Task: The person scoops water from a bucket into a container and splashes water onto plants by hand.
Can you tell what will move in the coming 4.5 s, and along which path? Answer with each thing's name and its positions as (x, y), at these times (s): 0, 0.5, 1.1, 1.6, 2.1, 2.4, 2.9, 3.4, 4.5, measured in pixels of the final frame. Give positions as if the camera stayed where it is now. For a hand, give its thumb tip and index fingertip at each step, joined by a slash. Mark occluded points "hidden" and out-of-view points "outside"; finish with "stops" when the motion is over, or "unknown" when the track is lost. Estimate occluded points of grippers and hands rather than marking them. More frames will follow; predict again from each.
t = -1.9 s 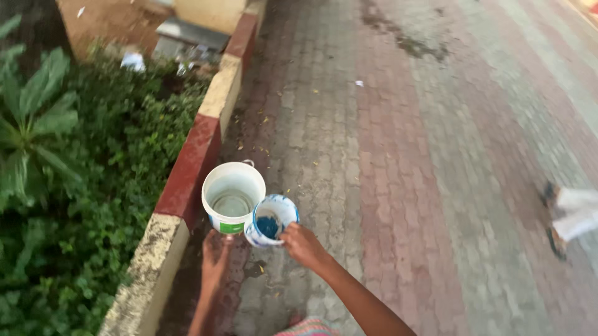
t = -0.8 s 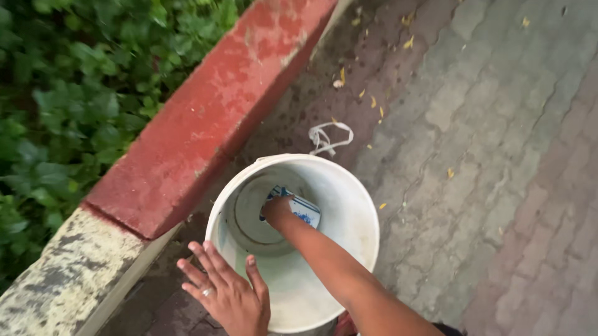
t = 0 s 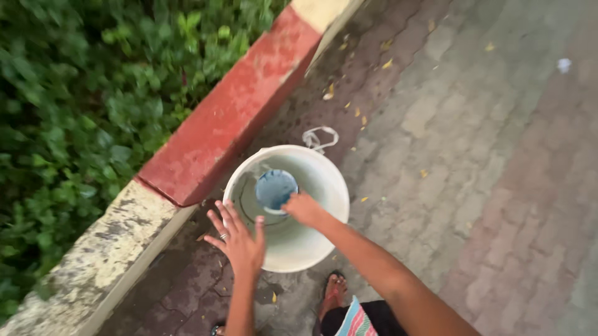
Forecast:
small white and blue plastic tub: (277, 191) (166, 276) outside outside outside outside outside outside outside
left hand: (260, 218)/(226, 202) (143, 282)/(122, 239) outside outside outside outside unknown
right hand: (288, 212)/(288, 211) (212, 317)/(205, 310) outside outside unknown

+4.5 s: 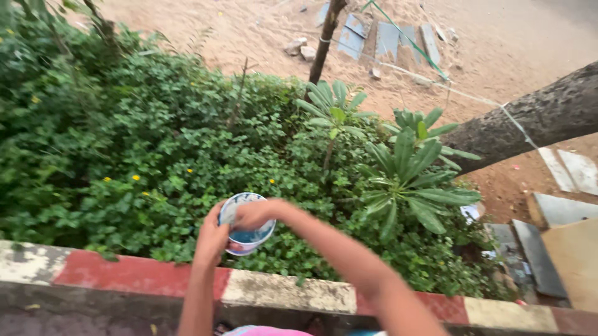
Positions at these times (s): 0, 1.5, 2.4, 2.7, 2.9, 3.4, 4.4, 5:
small white and blue plastic tub: (247, 223) (207, 218) (166, 196) (153, 191) (150, 187) (141, 185) (290, 208) (342, 249)
left hand: (228, 221)/(229, 201) (192, 230)/(181, 201) (139, 201)/(138, 170) (129, 198)/(138, 168) (124, 197)/(132, 166) (116, 194)/(123, 163) (271, 210)/(286, 182) (326, 241)/(345, 218)
right hand: (231, 228)/(232, 227) (226, 24)/(243, 44) (162, 211)/(162, 208) (157, 58)/(174, 71) (152, 54)/(164, 67) (194, 131)/(192, 126) (449, 141)/(453, 144) (335, 237)/(334, 240)

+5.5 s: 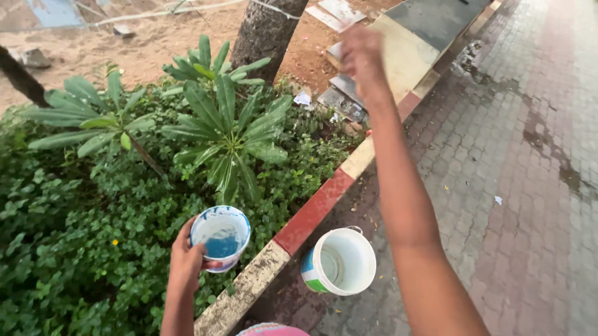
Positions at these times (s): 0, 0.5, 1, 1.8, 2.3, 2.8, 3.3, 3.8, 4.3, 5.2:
small white and blue plastic tub: (220, 238) (208, 242) outside outside outside outside outside outside outside hidden
left hand: (202, 249)/(199, 215) (190, 259)/(178, 227) outside outside outside outside outside outside outside unknown
right hand: (337, 47)/(344, 61) (219, 225)/(218, 221) (5, 218)/(31, 231) outside outside unknown

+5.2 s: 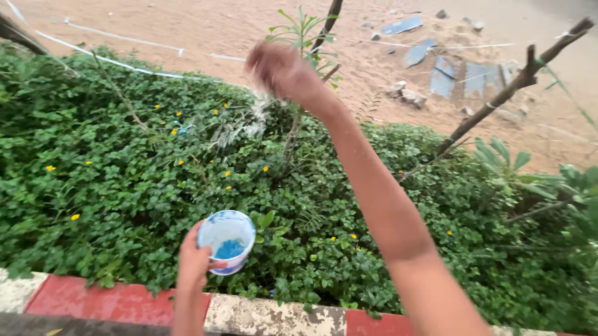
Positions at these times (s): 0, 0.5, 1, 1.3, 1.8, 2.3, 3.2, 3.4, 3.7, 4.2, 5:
small white and blue plastic tub: (226, 241) (210, 267) (170, 262) (122, 246) (128, 244) (93, 235) (90, 231) (79, 230) (28, 220) outside outside
left hand: (209, 252)/(206, 221) (186, 275)/(185, 243) (144, 267)/(157, 234) (94, 249)/(112, 217) (105, 240)/(120, 211) (63, 242)/(79, 211) (63, 240)/(71, 210) (52, 237)/(60, 206) outside/(11, 198) outside outside
right hand: (263, 65)/(251, 76) (207, 259)/(198, 260) (178, 148)/(181, 159) (137, 84)/(134, 93) (133, 261)/(131, 260) (78, 82)/(79, 81) (75, 187)/(81, 193) (3, 64)/(28, 87) (46, 42)/(59, 56) outside/(2, 223) outside

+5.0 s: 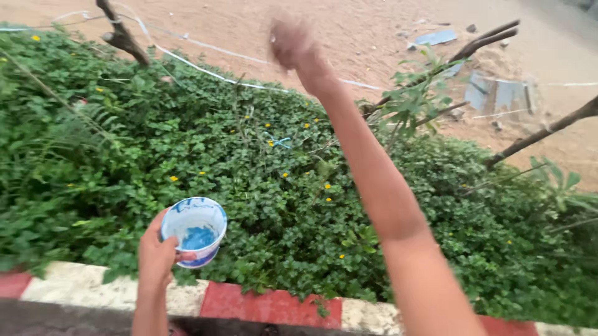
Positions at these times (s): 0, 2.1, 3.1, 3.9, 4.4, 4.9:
small white and blue plastic tub: (193, 231) (122, 223) (59, 211) outside outside outside
left hand: (175, 241)/(171, 208) (97, 237)/(95, 204) (26, 216)/(34, 183) outside outside outside
right hand: (289, 39)/(281, 45) (133, 57)/(123, 67) (74, 224)/(78, 222) outside outside/(10, 235) outside

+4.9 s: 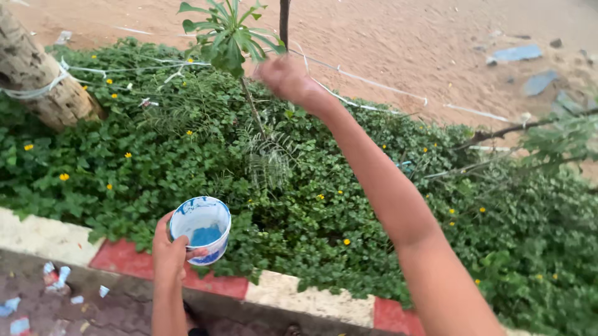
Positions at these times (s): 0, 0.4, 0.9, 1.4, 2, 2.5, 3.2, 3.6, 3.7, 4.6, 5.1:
small white and blue plastic tub: (200, 230) (190, 206) (200, 194) (179, 188) (218, 195) (146, 183) (110, 189) (110, 194) (103, 195) (70, 204) outside
left hand: (188, 240)/(179, 210) (168, 213)/(168, 185) (178, 197)/(190, 170) (162, 197)/(161, 168) (198, 196)/(201, 169) (124, 189)/(132, 162) (87, 190)/(95, 162) (86, 196)/(94, 169) (76, 199)/(84, 172) (41, 204)/(61, 175) outside
right hand: (255, 88)/(275, 101) (213, 179)/(212, 178) (214, 148)/(222, 158) (260, 66)/(261, 75) (210, 211)/(211, 210) (204, 44)/(202, 52) (120, 209)/(120, 205) (136, 83)/(142, 89) (140, 59)/(146, 66) (90, 218)/(94, 216) outside

